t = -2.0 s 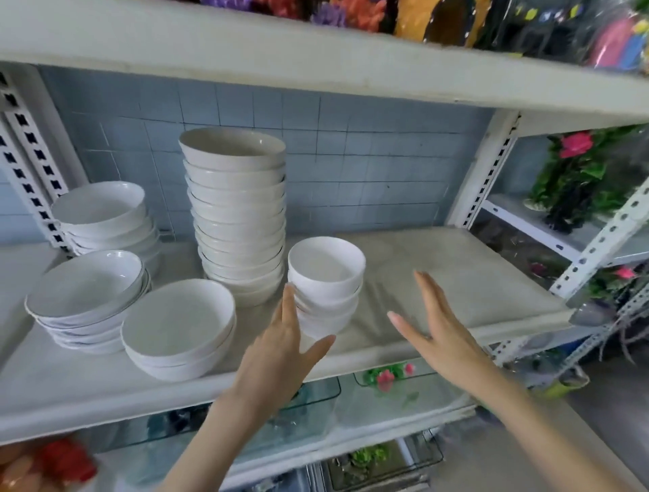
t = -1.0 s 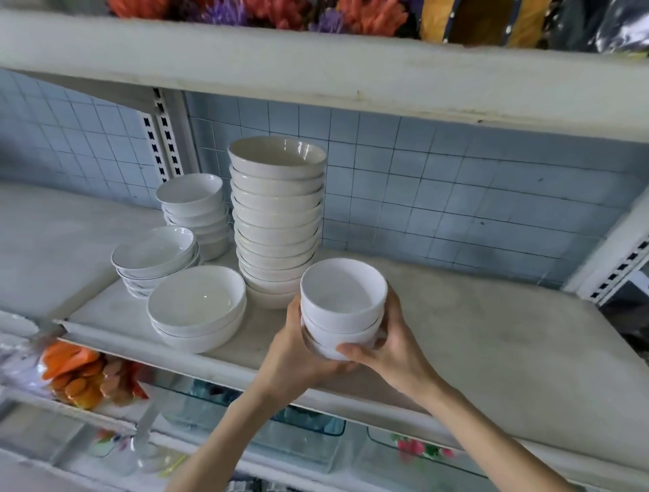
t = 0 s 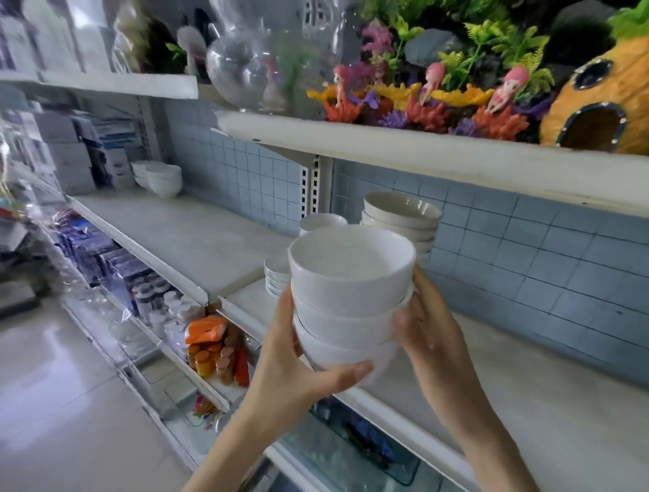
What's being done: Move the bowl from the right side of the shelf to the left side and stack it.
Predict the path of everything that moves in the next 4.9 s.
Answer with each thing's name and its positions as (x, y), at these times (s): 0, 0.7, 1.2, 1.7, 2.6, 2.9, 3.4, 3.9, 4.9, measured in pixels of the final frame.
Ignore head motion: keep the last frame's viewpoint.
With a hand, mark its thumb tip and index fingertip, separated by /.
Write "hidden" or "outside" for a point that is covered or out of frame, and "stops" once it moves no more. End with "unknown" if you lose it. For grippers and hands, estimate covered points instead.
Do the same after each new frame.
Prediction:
stack of three white deep bowls: (351, 301) (151, 241) (165, 197) (124, 180) (64, 164) (86, 164) (119, 183) (146, 198) (151, 188)
left hand: (372, 373)/(324, 272) (129, 280)/(147, 225) (149, 215)/(163, 189) (105, 192)/(124, 172) (41, 170)/(59, 149) (69, 174)/(85, 151) (96, 194)/(123, 173) (115, 203)/(138, 179) (140, 187)/(146, 179)
right hand: (398, 311)/(389, 248) (141, 266)/(200, 205) (157, 213)/(192, 174) (107, 189)/(142, 158) (41, 168)/(72, 148) (53, 161)/(92, 149) (82, 180)/(115, 166) (123, 208)/(144, 189) (123, 183)/(148, 174)

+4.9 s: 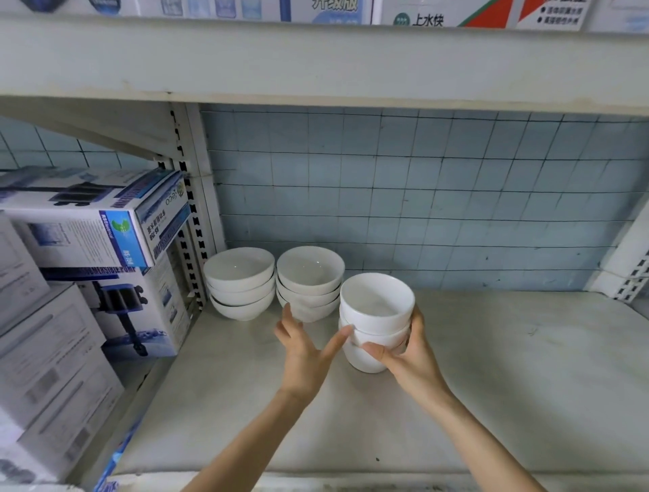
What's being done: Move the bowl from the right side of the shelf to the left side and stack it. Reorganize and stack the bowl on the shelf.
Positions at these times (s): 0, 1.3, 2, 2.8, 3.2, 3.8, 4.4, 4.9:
stack of three white deep bowls: (375, 321) (374, 283) (373, 286) (373, 286) (373, 286) hidden hidden hidden
left hand: (351, 331)/(295, 302) (301, 279)/(287, 275) (282, 342)/(270, 314) (562, 441)/(480, 378) outside outside outside outside
right hand: (362, 347)/(393, 296) (364, 298)/(390, 265) (468, 352)/(490, 314) outside outside outside outside outside

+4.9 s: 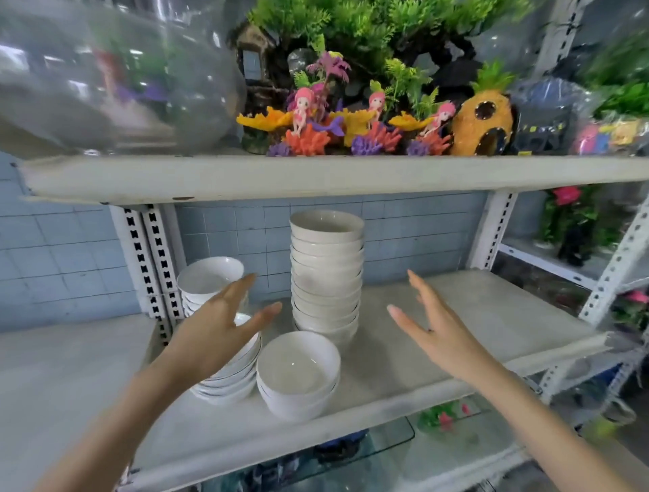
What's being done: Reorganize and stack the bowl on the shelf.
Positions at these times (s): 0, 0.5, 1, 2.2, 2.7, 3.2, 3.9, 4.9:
stack of three cream bowls: (327, 238) (327, 238) (330, 239) (330, 241) (329, 237) (318, 231) (297, 227) (259, 233)
left hand: (281, 303)/(258, 272) (318, 263)/(286, 225) (327, 271)/(308, 225) (327, 280)/(307, 230) (325, 276)/(301, 228) (314, 268)/(290, 215) (296, 264)/(271, 208) (258, 270)/(235, 219)
right hand: (389, 308)/(407, 265) (361, 259)/(373, 221) (341, 263)/(347, 223) (353, 266)/(341, 227) (346, 268)/(343, 221) (336, 259)/(332, 208) (309, 252)/(312, 196) (278, 260)/(277, 201)

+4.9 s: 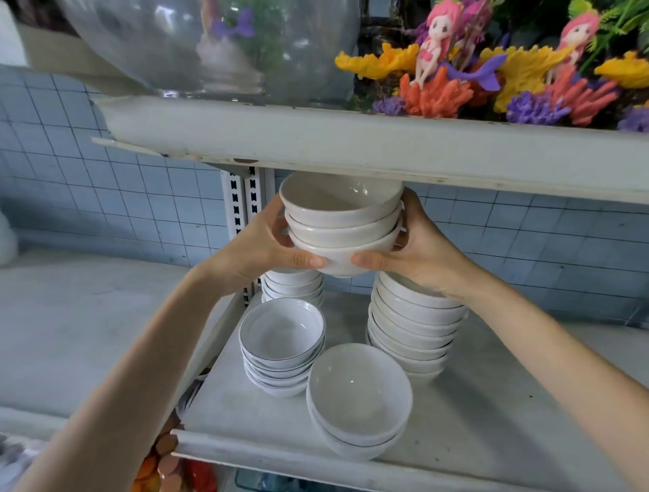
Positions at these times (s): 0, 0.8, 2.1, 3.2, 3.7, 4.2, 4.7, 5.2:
stack of three cream bowls: (343, 220) (270, 348) outside outside outside outside outside outside
left hand: (329, 267)/(322, 199) (252, 455)/(223, 295) outside outside outside outside outside outside
right hand: (357, 260)/(375, 184) (293, 460)/(310, 283) outside outside outside/(10, 237) outside/(45, 227) outside/(39, 231) outside/(32, 282)

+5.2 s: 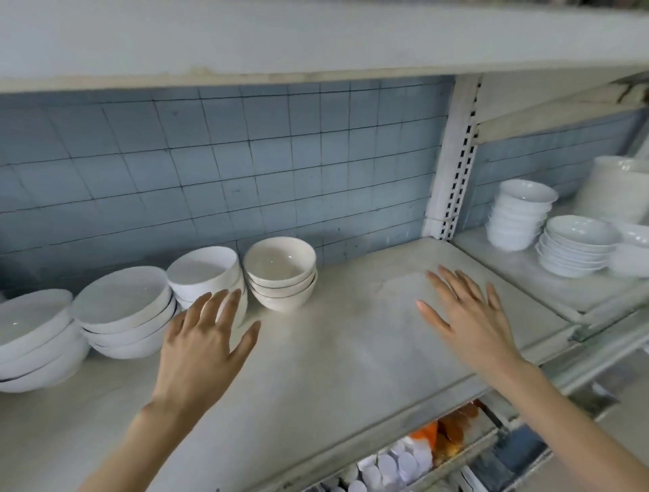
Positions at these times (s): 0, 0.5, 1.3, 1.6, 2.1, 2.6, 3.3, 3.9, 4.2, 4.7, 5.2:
stack of three cream bowls: (619, 179) (619, 179) (619, 179) (619, 179) (619, 179) (619, 179) (617, 182) (638, 159) outside outside outside
left hand: (253, 329)/(231, 311) (352, 307)/(310, 295) (605, 293)/(537, 273) (623, 240)/(572, 224) outside/(622, 187) (648, 208)/(606, 187) (627, 207)/(589, 176) outside/(604, 151) outside/(633, 146) outside outside
right hand: (419, 298)/(428, 275) (606, 334)/(621, 310) outside outside outside outside outside/(619, 167) outside/(642, 139) outside outside outside

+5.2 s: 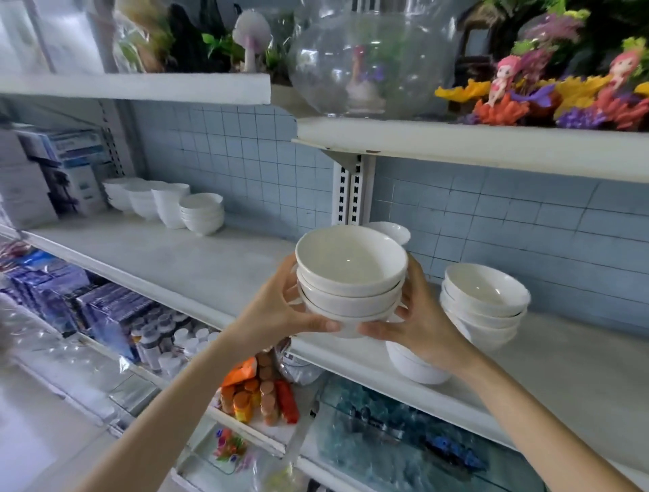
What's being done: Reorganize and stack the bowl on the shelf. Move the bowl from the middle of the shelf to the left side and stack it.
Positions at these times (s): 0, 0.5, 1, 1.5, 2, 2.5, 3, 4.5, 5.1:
stack of three cream bowls: (351, 276) (193, 254) (147, 239) (154, 208) (159, 185) (187, 180) (198, 188) (188, 187) (188, 187)
left hand: (344, 334)/(324, 251) (166, 291)/(182, 233) (128, 267)/(136, 224) (137, 228)/(145, 195) (148, 209)/(160, 176) (171, 196)/(187, 168) (183, 203)/(195, 180) (145, 196)/(151, 191) (136, 204)/(149, 200)
right hand: (360, 333)/(385, 245) (193, 300)/(228, 231) (150, 274)/(175, 220) (156, 235)/(181, 194) (136, 199)/(177, 173) (170, 198)/(204, 169) (182, 204)/(213, 178) (180, 207)/(208, 195) (198, 243)/(234, 236)

